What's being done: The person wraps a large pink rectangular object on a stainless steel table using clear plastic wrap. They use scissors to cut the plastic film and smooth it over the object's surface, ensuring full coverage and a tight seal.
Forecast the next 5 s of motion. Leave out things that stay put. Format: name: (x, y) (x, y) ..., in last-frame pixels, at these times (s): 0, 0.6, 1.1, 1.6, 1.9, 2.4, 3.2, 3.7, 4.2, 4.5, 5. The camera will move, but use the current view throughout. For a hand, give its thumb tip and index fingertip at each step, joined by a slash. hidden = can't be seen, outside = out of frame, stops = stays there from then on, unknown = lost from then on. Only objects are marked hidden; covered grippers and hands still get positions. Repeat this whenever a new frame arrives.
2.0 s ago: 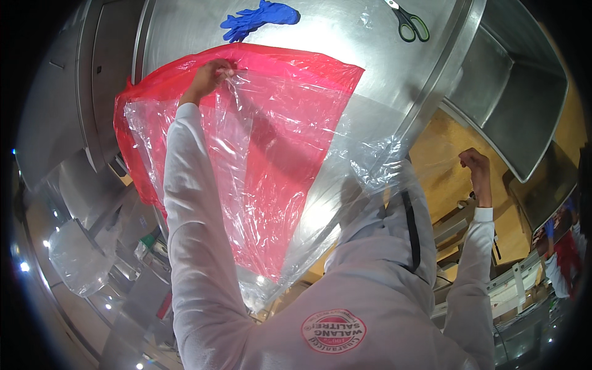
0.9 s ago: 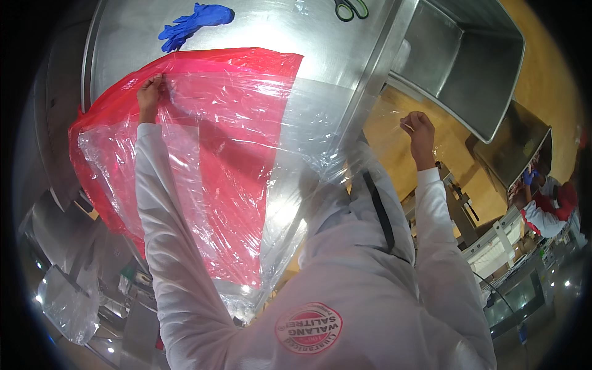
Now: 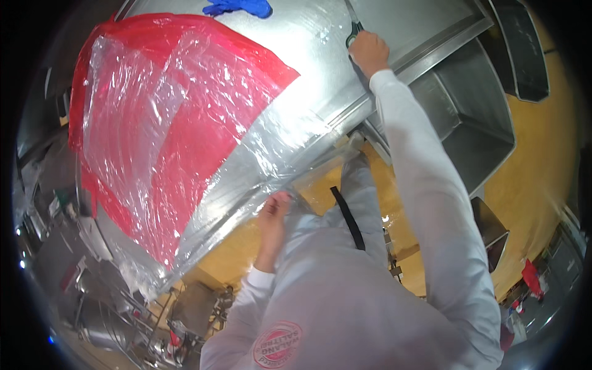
black and green scissors: (355, 28) (440, 195) (393, 198) (386, 201) (386, 201) (385, 201) (384, 196) (386, 193) (390, 187) (393, 187) (391, 182)
large clear plastic sheet: (222, 153) (244, 172) (281, 171) (286, 172) (286, 171) (286, 172) (279, 169) (272, 164) (281, 164) stops
left hand: (287, 195)/(289, 193) (333, 164)/(337, 157) (333, 170)/(340, 170) (330, 170)/(340, 170) (328, 170)/(338, 171) (327, 168)/(337, 167) (328, 173)/(334, 174) (334, 168)/(342, 171) (351, 167)/(355, 164) (355, 169)/(356, 166) (356, 172)/(357, 171)
right hand: (354, 46)/(360, 46) (417, 205)/(416, 196) (396, 206)/(385, 216) (395, 211)/(378, 223) (394, 208)/(381, 223) (393, 208)/(378, 222) (392, 197)/(374, 212) (396, 201)/(381, 216) (401, 196)/(384, 210) (406, 192)/(388, 208) (400, 189)/(386, 201)

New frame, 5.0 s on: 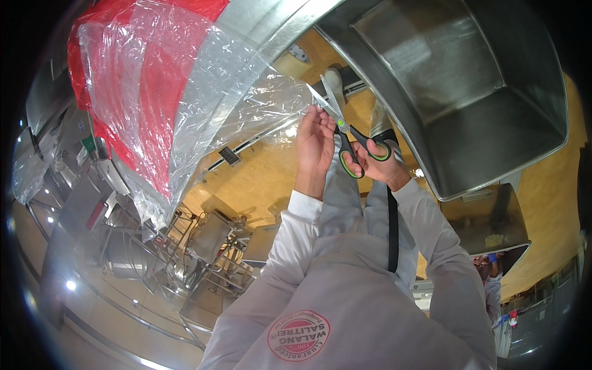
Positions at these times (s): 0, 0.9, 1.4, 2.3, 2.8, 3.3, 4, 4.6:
black and green scissors: (344, 128) (323, 109) (309, 82) (255, 42) (213, 18) outside outside hidden
large clear plastic sheet: (199, 100) (196, 97) (194, 105) (187, 113) (183, 101) (174, 99) (182, 96) (186, 89)
left hand: (311, 109)/(315, 108) (313, 117)/(319, 120) (313, 112)/(320, 112) (333, 123)/(334, 120) (336, 121)/(339, 119) (331, 119)/(343, 118) (340, 116)/(355, 120) (344, 117)/(367, 122)
right hand: (372, 141)/(349, 153) (357, 110)/(333, 141) (339, 80)/(322, 118) (277, 19)/(268, 63) (228, 1)/(227, 33) outside/(177, 0) outside unknown

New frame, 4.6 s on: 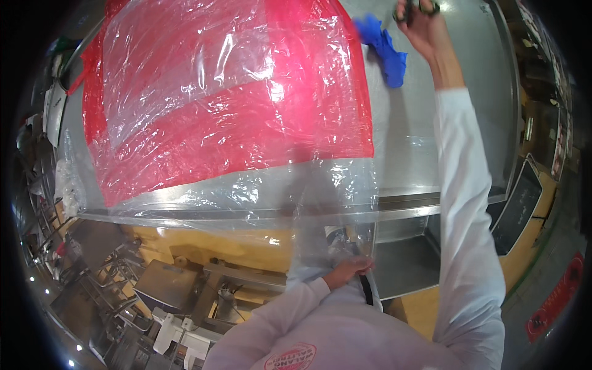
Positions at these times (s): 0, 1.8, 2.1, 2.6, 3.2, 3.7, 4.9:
black and green scissors: (412, 8) (425, 194) (428, 166) (434, 174) stops
large clear plastic sheet: (259, 157) (232, 152) (211, 170) (195, 155) (186, 164) (205, 167) (228, 179)
left hand: (369, 263)/(373, 267) (279, 261)/(276, 253) (233, 276)/(230, 271) (142, 190)/(139, 186) (120, 174)/(114, 173) (117, 153)/(108, 148) (139, 220)/(144, 223)
right hand: (428, 2)/(407, 6) (421, 215)/(423, 214) (411, 169)/(415, 169) (352, 112)/(363, 113) (401, 118)/(408, 125) (366, 99)/(370, 110) (378, 227)/(384, 227)

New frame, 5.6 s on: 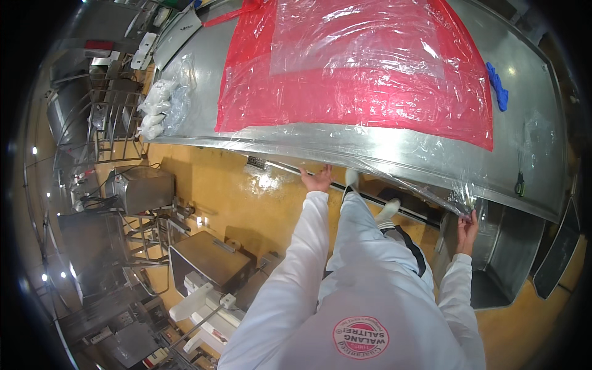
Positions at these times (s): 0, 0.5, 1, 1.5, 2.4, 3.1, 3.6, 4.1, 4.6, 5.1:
large clear plastic sheet: (356, 129) (345, 134) (331, 128) (325, 133) (332, 143) (353, 147) (356, 148) (361, 148) (371, 139) (353, 136)
left hand: (299, 167)/(321, 167) (247, 182)/(247, 180) (222, 148)/(220, 141) (216, 187)/(214, 180) (194, 175)/(197, 172) (205, 146)/(209, 147) (213, 144)/(214, 146) (210, 144)/(209, 148) (281, 181)/(281, 178) (325, 177)/(331, 172)
right hand: (475, 208)/(473, 211) (495, 206)/(495, 212) (516, 216)/(515, 217) (516, 236)/(518, 226) (521, 233)/(521, 224) (508, 185)/(507, 187) (499, 181)/(499, 187) (494, 179)/(498, 187) (440, 202)/(437, 204) (389, 183)/(389, 183)

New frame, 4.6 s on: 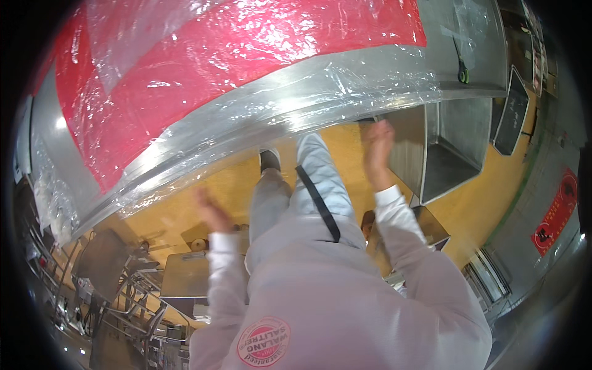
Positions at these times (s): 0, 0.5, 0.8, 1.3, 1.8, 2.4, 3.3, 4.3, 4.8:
large clear plastic sheet: (264, 83) (239, 93) (234, 97) (213, 108) (219, 105) (214, 119) (257, 103) (250, 97) (263, 98)
left hand: (196, 196)/(194, 187) (234, 159)/(238, 148) (203, 172)/(207, 163) (145, 218)/(147, 205) (172, 184)/(176, 179) (145, 221)/(144, 218) (134, 228)/(137, 228) (155, 214)/(160, 202) (144, 227)/(148, 225)
right hand: (383, 122)/(378, 124) (312, 128)/(312, 126) (322, 125)/(319, 126) (348, 112)/(341, 108) (350, 115)/(344, 111) (351, 116)/(345, 113) (364, 117)/(362, 116) (410, 102)/(406, 106) (421, 98)/(418, 101)

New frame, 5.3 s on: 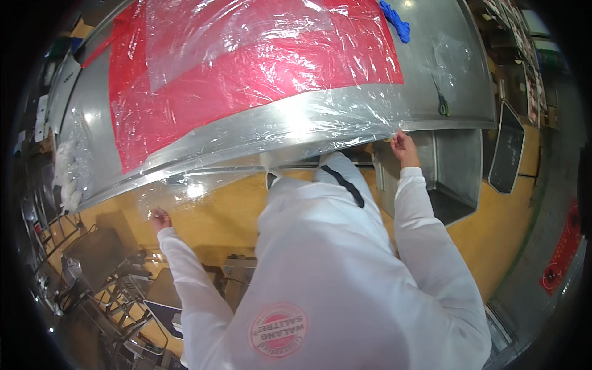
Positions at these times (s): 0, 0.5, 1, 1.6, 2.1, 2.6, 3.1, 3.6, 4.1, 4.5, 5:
large clear plastic sheet: (268, 111) (256, 115) (242, 125) (243, 129) (263, 126) (269, 120) (269, 120) (249, 126) (236, 129) (243, 129) (240, 133)
left hand: (149, 210)/(153, 210) (144, 209)/(146, 211) (142, 207)/(146, 211) (142, 220)/(143, 222) (132, 222)/(135, 221) (135, 218)/(138, 216) (132, 219)/(140, 215) (157, 208)/(163, 210) (157, 206)/(159, 203) (159, 212)/(159, 211) (151, 214)/(154, 213)
right hand: (401, 128)/(399, 132) (396, 133)/(395, 133) (412, 126)/(409, 124) (404, 137)/(405, 130) (411, 134)/(408, 133) (420, 136)/(419, 136) (418, 136)/(418, 135) (403, 134)/(403, 137) (400, 134)/(401, 132) (410, 140)/(409, 138) (407, 133)/(408, 134)

